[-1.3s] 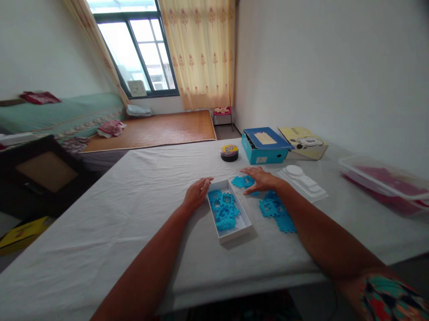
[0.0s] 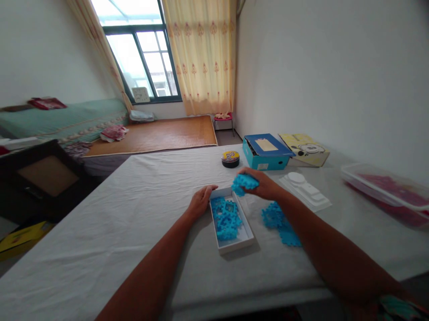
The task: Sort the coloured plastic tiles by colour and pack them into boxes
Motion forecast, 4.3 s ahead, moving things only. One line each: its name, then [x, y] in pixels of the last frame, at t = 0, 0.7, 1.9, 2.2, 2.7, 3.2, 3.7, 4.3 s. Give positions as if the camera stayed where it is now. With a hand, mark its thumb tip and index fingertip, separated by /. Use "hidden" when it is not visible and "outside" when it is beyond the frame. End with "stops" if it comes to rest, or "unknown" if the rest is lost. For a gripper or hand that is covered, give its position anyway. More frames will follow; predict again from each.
small bunch of blue tiles: [245, 184] [229, 221] [229, 221] [229, 221] [229, 221] hidden hidden hidden
large bunch of blue tiles: [280, 222] [280, 222] [268, 189] [266, 188] [244, 191] [232, 212] [231, 216] [231, 216]
few blue gear-edged tiles: hidden hidden hidden hidden [266, 183] [266, 183] [263, 189] [257, 189]
left hand: [212, 188]/[219, 189] [214, 188]/[219, 185] [221, 205]/[223, 188] [220, 204]/[223, 189] [218, 205]/[221, 205] [222, 203]/[224, 199] [220, 195]/[224, 191] [218, 194]/[222, 193]
right hand: [242, 193]/[234, 179] [243, 183]/[239, 178] [267, 201]/[259, 177] [265, 197]/[259, 179] [238, 199]/[234, 178] [239, 219]/[228, 204] [255, 195]/[257, 177] [253, 200]/[249, 183]

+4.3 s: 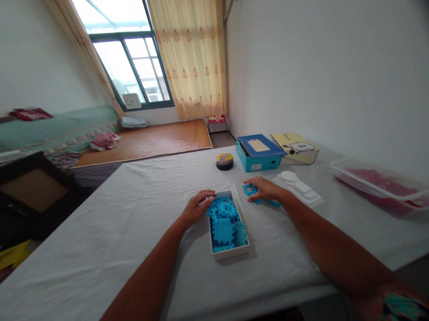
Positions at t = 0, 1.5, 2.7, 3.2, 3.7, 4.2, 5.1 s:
few blue gear-edged tiles: [252, 191] [272, 189] [218, 210] [221, 207] [224, 210] hidden hidden
blue square frame tile: hidden hidden [199, 229] [199, 229] [199, 217] [198, 245] [198, 245]
left hand: [212, 198]/[217, 197] [214, 203]/[219, 198] [202, 192]/[208, 193] [202, 220]/[207, 210] [193, 207]/[196, 201] [213, 203]/[216, 197] [215, 194]/[215, 193]
right hand: [249, 201]/[244, 184] [265, 195]/[264, 185] [233, 212]/[224, 202] [217, 206]/[217, 195] [230, 201]/[226, 194] [223, 210]/[221, 199] [235, 197]/[233, 198]

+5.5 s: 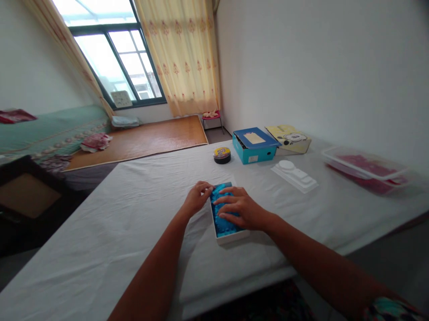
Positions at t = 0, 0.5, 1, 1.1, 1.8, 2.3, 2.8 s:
white rectangular box: [229, 214] [244, 204] [241, 209] [241, 210] [291, 180] [314, 171] [314, 171]
white moulded plastic lid: [295, 176] [290, 174] [242, 193] [241, 194] [293, 169] [316, 161] [316, 161]
left hand: [213, 189]/[215, 191] [221, 189]/[221, 189] [221, 191]/[221, 188] [221, 191]/[221, 188] [218, 192]/[218, 187] [217, 190]/[222, 188] [213, 199]/[224, 196]
right hand: [221, 219]/[217, 213] [288, 177]/[291, 164] [245, 203]/[240, 184] [244, 204]/[239, 185] [292, 185]/[290, 161] [244, 172]/[241, 157] [217, 169]/[215, 156]

